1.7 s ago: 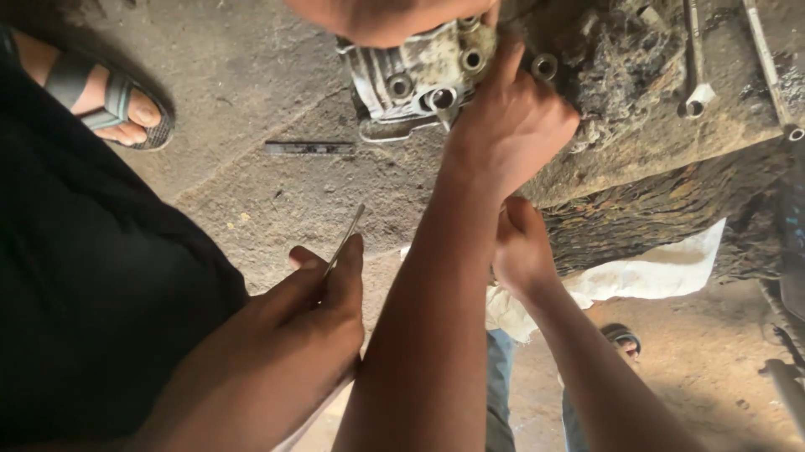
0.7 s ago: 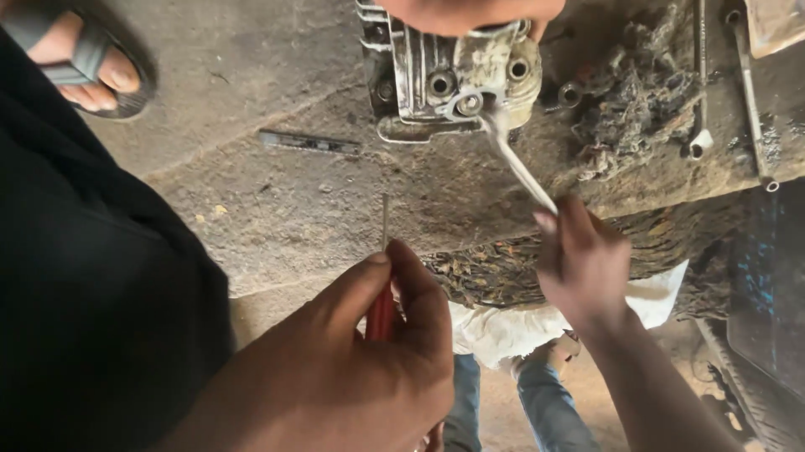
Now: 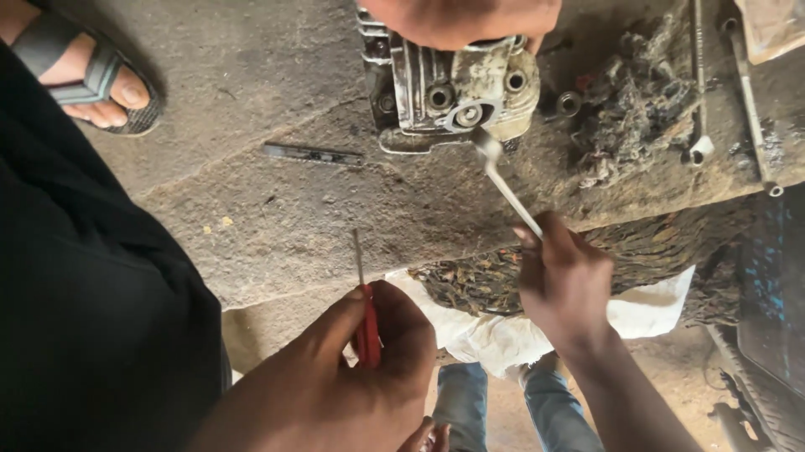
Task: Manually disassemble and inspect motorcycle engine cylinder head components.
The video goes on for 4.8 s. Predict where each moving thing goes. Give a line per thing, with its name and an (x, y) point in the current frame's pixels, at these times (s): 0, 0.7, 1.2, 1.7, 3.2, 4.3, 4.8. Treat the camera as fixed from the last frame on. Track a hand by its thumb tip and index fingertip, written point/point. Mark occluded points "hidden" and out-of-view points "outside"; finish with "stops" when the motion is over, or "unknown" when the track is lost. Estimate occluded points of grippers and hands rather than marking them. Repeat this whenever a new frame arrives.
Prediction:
metal engine cylinder head: (450, 78) (454, 71) (474, 72) (450, 77) (417, 22) (464, 86) (467, 100)
red-handled screwdriver: (366, 301) (384, 323) (379, 343) (343, 342) (379, 354) (384, 332) (375, 311)
left hand: (360, 314)/(364, 303) (366, 328)/(378, 324) (358, 336)/(387, 343) (481, 362)/(472, 361) (505, 240)/(495, 228) (578, 292)/(562, 268) (608, 304)/(600, 282)
right hand: (545, 226)/(529, 226) (533, 226)/(524, 234) (546, 267)/(542, 269) (759, 241)/(767, 246) outside (646, 153)/(650, 149) (636, 287)/(620, 273)

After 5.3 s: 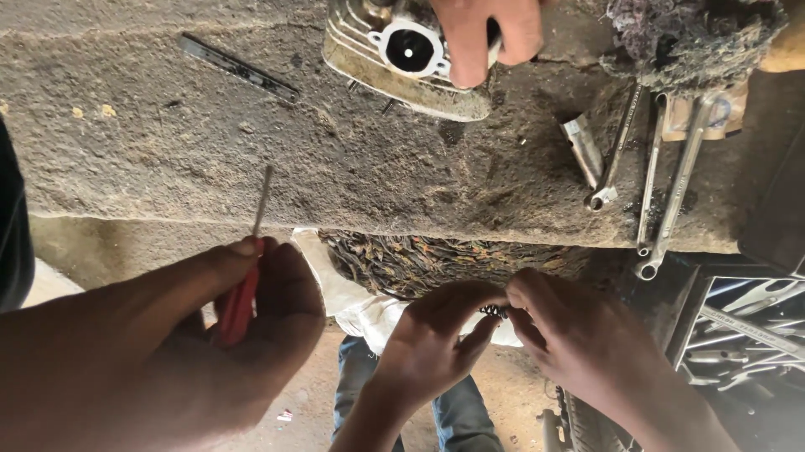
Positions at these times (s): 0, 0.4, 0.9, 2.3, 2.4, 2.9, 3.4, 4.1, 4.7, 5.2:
metal engine cylinder head: (409, 48) (410, 49) (416, 40) (417, 50) (418, 52) (436, 50) (435, 51) (433, 53) (441, 53) (442, 58)
red-handled screwdriver: (249, 256) (234, 256) (175, 254) (206, 52) (207, 58) (208, 55) (177, 57) (92, 43) (81, 31) (124, 64)
left hand: (498, 316)/(502, 297) (493, 312)/(498, 294) (479, 291)/(483, 270) (461, 268)/(460, 248) (460, 269)/(460, 246) (464, 264)/(464, 243) (469, 264)/(476, 250) (466, 278)/(467, 255) stops
right hand: (514, 314)/(522, 307) (529, 305)/(523, 302) (549, 176)/(543, 168) (486, 268)/(489, 257) (488, 269)/(491, 258) (485, 268)/(486, 254) (483, 287)/(491, 262) (487, 285)/(491, 271) (496, 280)/(496, 268) (488, 276)/(487, 267)

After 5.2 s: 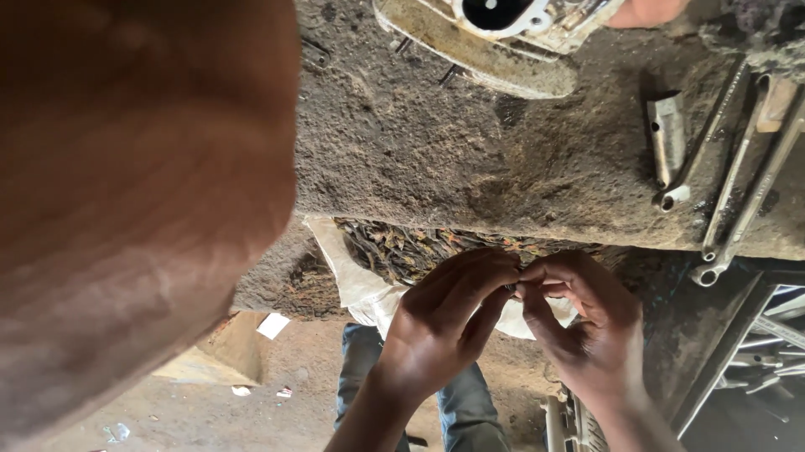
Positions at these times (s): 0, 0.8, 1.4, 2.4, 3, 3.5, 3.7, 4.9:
metal engine cylinder head: (491, 33) (500, 30) outside outside outside outside outside outside
red-handled screwdriver: (115, 39) (185, 92) (231, 118) outside outside outside outside outside
left hand: (506, 289)/(508, 269) (505, 298)/(504, 274) (262, 197)/(270, 100) (459, 27)/outside outside outside outside (646, 373)/(663, 351)
right hand: (526, 284)/(525, 274) (534, 292)/(518, 262) (510, 182)/(534, 134) (579, 33)/(632, 40) (597, 22)/(627, 47) (769, 222)/(775, 226) outside (431, 336)/(428, 333)

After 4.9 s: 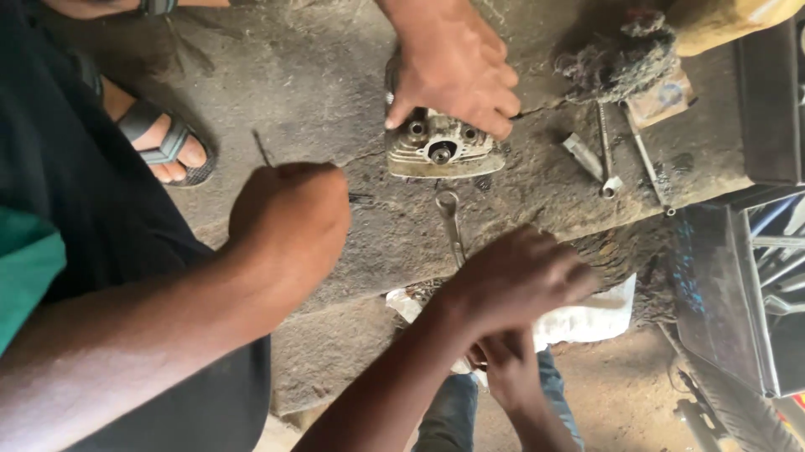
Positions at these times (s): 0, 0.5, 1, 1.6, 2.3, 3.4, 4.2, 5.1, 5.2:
metal engine cylinder head: (443, 126) (432, 125) (432, 131) (434, 134) (436, 141) (434, 142) (436, 137) (435, 130) (436, 127)
red-handled screwdriver: (269, 163) (323, 174) (309, 186) (309, 185) (342, 200) (361, 207) (387, 197) (392, 186) (391, 187)
left hand: (574, 285)/(569, 270) (567, 269)/(536, 264) (547, 236)/(508, 245) (526, 209)/(494, 226) (503, 199)/(500, 192) (497, 205)/(498, 190) (355, 218)/(400, 200) (343, 214)/(352, 223) (338, 197)/(353, 214)
right hand: (481, 333)/(477, 331) (487, 324)/(488, 320) (473, 294)/(465, 311) (462, 271)/(452, 286) (459, 268)/(449, 279) (456, 254)/(446, 286) (454, 260)/(437, 287) (451, 253)/(439, 287) (449, 254)/(439, 287)

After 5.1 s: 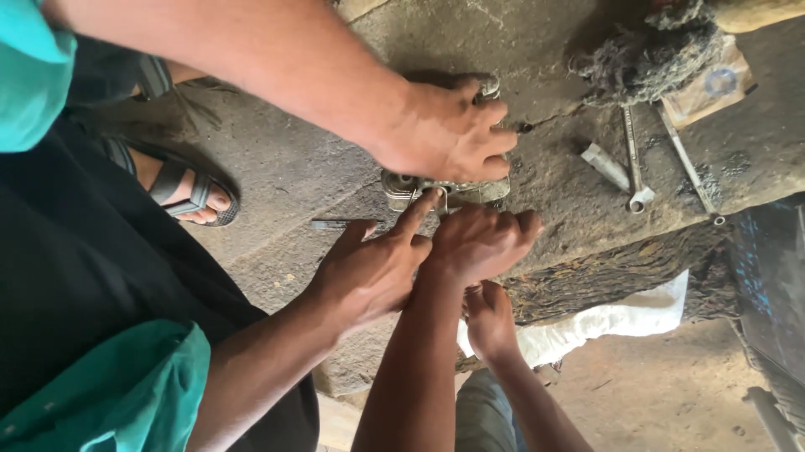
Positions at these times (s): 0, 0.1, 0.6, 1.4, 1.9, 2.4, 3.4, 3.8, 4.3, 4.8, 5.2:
red-handled screwdriver: (411, 201) (410, 202) hidden hidden hidden (401, 267) (395, 259) (393, 259) (405, 265) (406, 251) (398, 238)
left hand: (352, 256)/(363, 261) (346, 241)/(363, 253) (343, 259)/(345, 266) (379, 225)/(398, 219) (361, 239)/(366, 241) (380, 241)/(380, 257) (377, 239)/(400, 238) (368, 233)/(415, 220) (376, 238)/(415, 225) (371, 225)/(428, 212) (379, 221)/(419, 193)
right hand: (472, 271)/(461, 303) (470, 273)/(461, 303) (467, 275)/(460, 298) (465, 285)/(460, 304) (469, 294)/(463, 306) (467, 300)/(461, 303) (468, 288)/(459, 299) (466, 289)/(459, 301) (468, 291)/(463, 299) (468, 289)/(462, 296) (468, 281)/(463, 277)

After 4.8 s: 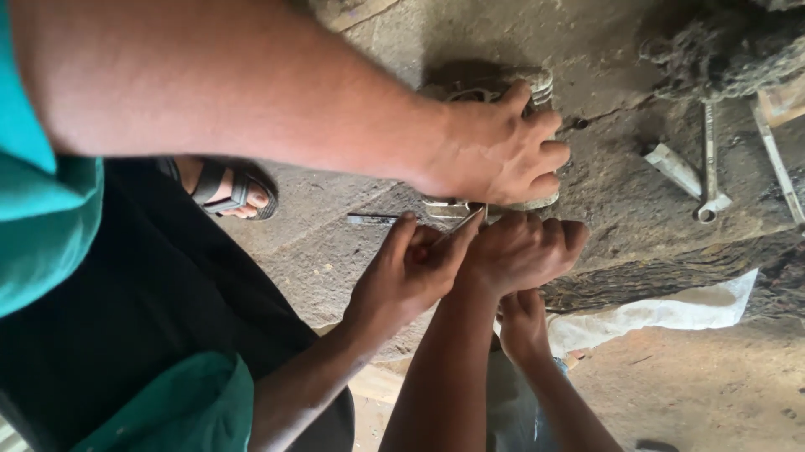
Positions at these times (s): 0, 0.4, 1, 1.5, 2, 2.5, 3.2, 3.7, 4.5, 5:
metal engine cylinder head: (491, 144) (483, 150) (490, 174) (487, 158) (493, 161) (495, 172) (495, 167) (495, 164) (489, 190) (493, 170)
red-handled screwdriver: (440, 240) (433, 226) (433, 225) (395, 230) (414, 215) (463, 227) (457, 214) (471, 205) (471, 256) (473, 216)
left hand: (406, 223)/(468, 212) (415, 218)/(459, 191) (421, 226)/(467, 207) (521, 216)/(528, 207) (498, 230)/(492, 224) (443, 209)/(465, 202) (445, 182)/(467, 189) (468, 226)/(480, 197) (470, 239)/(480, 240) (477, 203)/(484, 207)
right hand: (504, 283)/(498, 289) (504, 275)/(499, 269) (506, 269)/(499, 281) (508, 263)/(494, 274) (514, 262)/(506, 283) (519, 268)/(518, 297) (518, 266)/(519, 296) (521, 281)/(516, 268) (514, 258)/(518, 290) (516, 258)/(521, 293)

